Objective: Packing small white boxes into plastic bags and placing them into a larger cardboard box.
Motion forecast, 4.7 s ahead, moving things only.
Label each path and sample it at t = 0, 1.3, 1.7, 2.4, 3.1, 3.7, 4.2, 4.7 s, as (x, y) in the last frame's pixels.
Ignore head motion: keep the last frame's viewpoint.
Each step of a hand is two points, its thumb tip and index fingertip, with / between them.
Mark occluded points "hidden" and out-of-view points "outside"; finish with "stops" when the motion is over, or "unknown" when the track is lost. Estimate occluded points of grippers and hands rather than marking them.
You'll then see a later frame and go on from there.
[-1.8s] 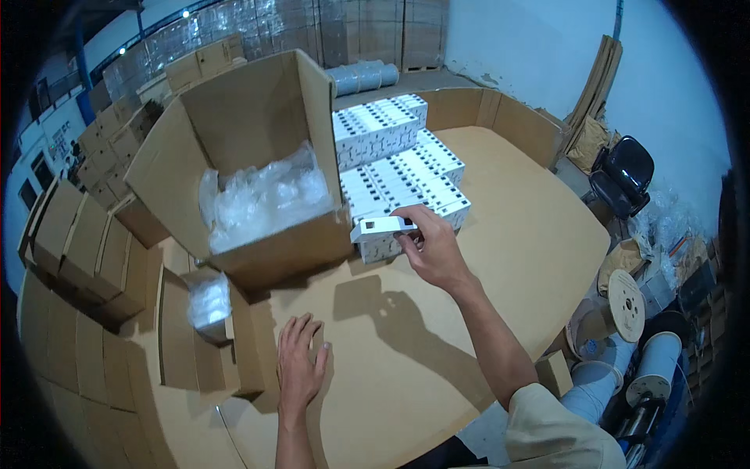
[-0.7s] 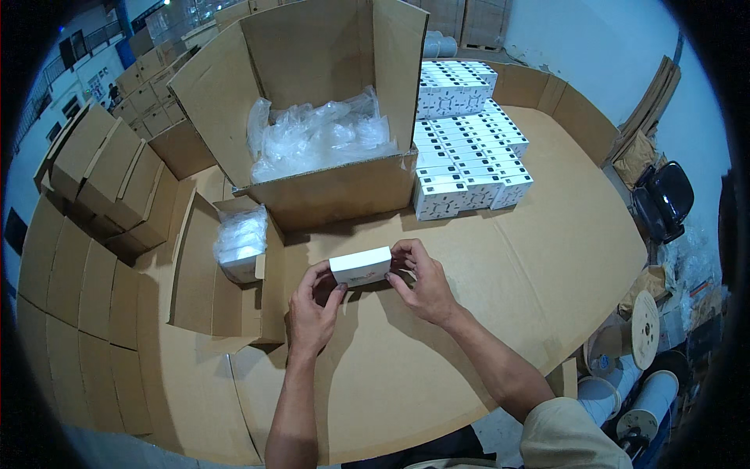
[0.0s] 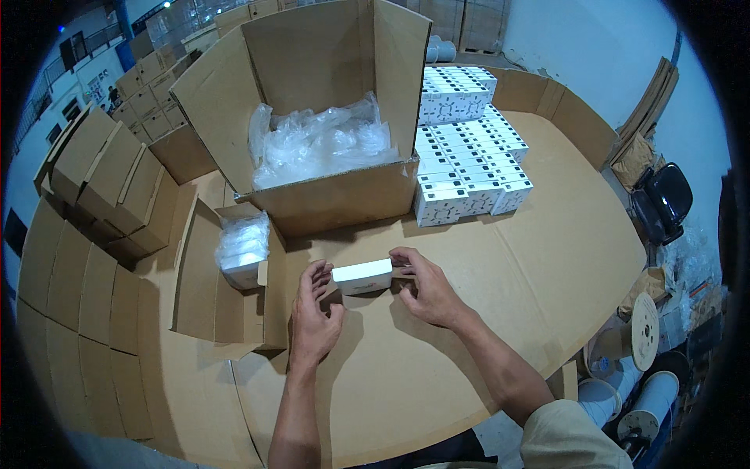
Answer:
clear plastic bag: hidden hidden (294, 99) (315, 89) (381, 339) (355, 301) (361, 314) (376, 316)
left hand: (336, 302)/(327, 266) (267, 124)/(269, 123) (281, 91)/(277, 84) (292, 86)/(299, 80) (374, 324)/(360, 298) (350, 311)/(361, 309) (319, 302)/(322, 315) (339, 312)/(334, 322)
right hand: (403, 287)/(394, 258) (412, 303)/(402, 284) (411, 302)/(401, 283) (411, 290)/(403, 275) (417, 290)/(407, 285) (390, 304)/(394, 299) (387, 310)/(397, 311) (420, 273)/(419, 275)

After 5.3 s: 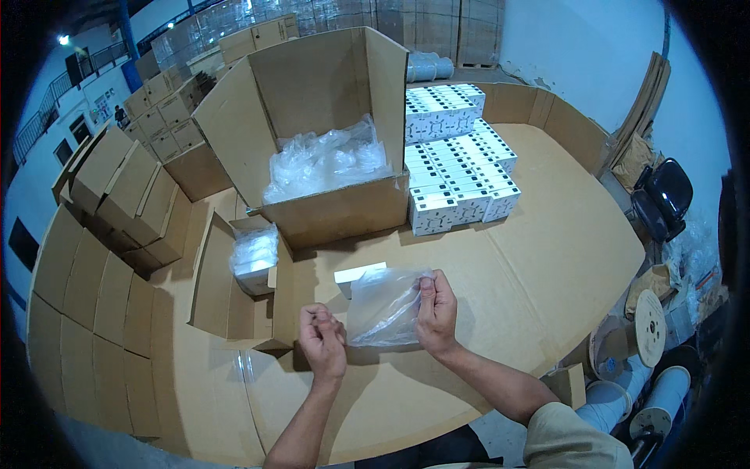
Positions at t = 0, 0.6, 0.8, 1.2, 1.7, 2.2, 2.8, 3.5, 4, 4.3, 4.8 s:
clear plastic bag: (386, 308) (363, 329) (365, 333) (365, 334) (367, 337) (366, 333) (375, 322) (373, 319) (373, 319) (375, 321) (375, 326)
left hand: (325, 310)/(331, 315) (312, 301)/(320, 311) (310, 302)/(314, 313) (315, 302)/(313, 314) (320, 304)/(316, 315) (314, 301)/(312, 315) (325, 306)/(331, 300) (331, 307)/(343, 315) (341, 305)/(341, 308) (372, 315)/(347, 300) (376, 318)/(349, 303)
right hand: (425, 277)/(417, 290) (388, 306)/(388, 314) (383, 306)/(386, 308) (403, 287)/(398, 284) (388, 317)/(390, 309) (381, 312)/(390, 298) (408, 283)/(404, 294) (394, 291)/(390, 306) (399, 283)/(394, 296) (414, 273)/(410, 270) (393, 299)/(393, 288)

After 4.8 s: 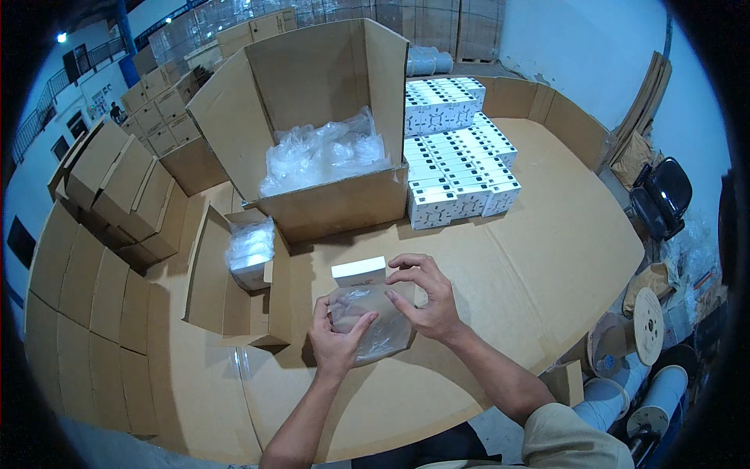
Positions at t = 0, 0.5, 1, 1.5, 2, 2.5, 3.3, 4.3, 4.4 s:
small white box with logo: (359, 273) (359, 273) (359, 273) (359, 273) (359, 273) (360, 273) (405, 230) (377, 269) (377, 271)
left hand: (375, 313)/(347, 298) (368, 311)/(343, 298) (372, 317)/(350, 303) (385, 335)/(369, 312) (373, 323)/(352, 300) stops
right hand: (391, 294)/(392, 283) (392, 297)/(393, 290) (384, 317)/(383, 305) (384, 320)/(383, 316) (416, 257)/(407, 240) (395, 284)/(378, 261) (423, 248)/(432, 230) (404, 272)/(412, 256) (404, 273)/(412, 257)

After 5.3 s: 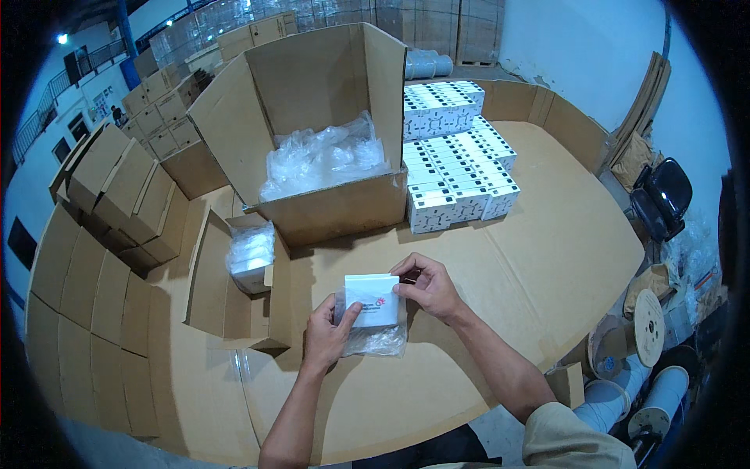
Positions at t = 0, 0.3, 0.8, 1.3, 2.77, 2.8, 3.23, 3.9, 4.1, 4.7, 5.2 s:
clear plastic bag: (371, 322) (369, 324) (365, 317) (367, 315) (370, 307) stops
left hand: (359, 304)/(357, 300) (357, 301)/(354, 298) (341, 294)/(343, 289) (327, 290)/(337, 276) (352, 306)/(356, 299) (351, 306)/(357, 299) (345, 301)/(340, 303) (346, 296)/(329, 283) (347, 298)/(330, 284) (350, 302)/(332, 284) (362, 324)/(360, 317)
right hand: (394, 288)/(396, 275) (392, 296)/(391, 286) (380, 298)/(377, 277) (389, 276)/(378, 266) (383, 302)/(374, 294) (383, 302)/(375, 296) (384, 292)/(393, 297) (387, 307)/(375, 302) (384, 310)/(373, 303) (382, 309)/(376, 294) (383, 309)/(380, 292)

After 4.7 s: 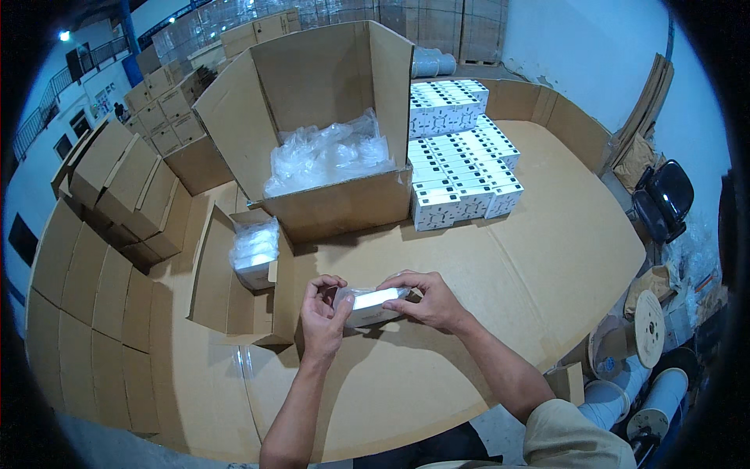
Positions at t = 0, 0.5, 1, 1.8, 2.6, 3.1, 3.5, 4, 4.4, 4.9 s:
small white box with logo: (374, 306) (375, 304) (373, 306) (371, 308) (263, 248) (248, 259) (261, 266) (257, 271) (262, 276) (255, 277)
clear plastic bag: (373, 304) (374, 302) (373, 303) (371, 306) (261, 244) (245, 257) (257, 264) (255, 269) (260, 273) (253, 274)
left hand: (354, 299)/(336, 280) (366, 320)/(364, 313) (366, 310)/(359, 290) (372, 309)/(363, 292) (342, 415)/(328, 391) (345, 402)/(331, 380) (343, 402)/(330, 380) (340, 401)/(329, 380) (342, 400)/(331, 380) (349, 388)/(343, 363)
right hand: (386, 306)/(380, 291) (387, 305)/(384, 289) (389, 306)/(384, 289) (393, 309)/(387, 290) (297, 257)/(295, 240) (285, 263)/(279, 244) (286, 266)/(279, 250) (281, 269)/(273, 260) (278, 271)/(279, 266) (297, 284)/(283, 254)

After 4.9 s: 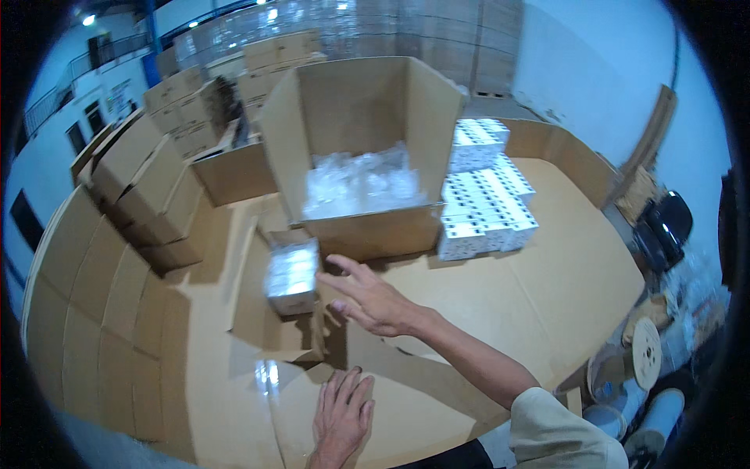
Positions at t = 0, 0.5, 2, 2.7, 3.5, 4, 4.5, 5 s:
small white box with logo: (520, 234) (520, 234) (517, 236) (516, 255) (401, 289) (394, 285) (395, 295) (395, 294)
left hand: (371, 405)/(368, 380) (391, 329)/(392, 305) (381, 321)/(380, 298) (386, 319)/(385, 296) (367, 294)/(371, 286) (374, 303)/(365, 280) (379, 314)/(371, 294) (381, 315)/(369, 289)
right hand: (335, 303)/(321, 275) (454, 281)/(450, 271) (514, 259)/(524, 233) (526, 261)/(531, 245) (413, 298)/(415, 276) (416, 295)/(418, 282) (417, 304)/(416, 287) (417, 306)/(416, 283)

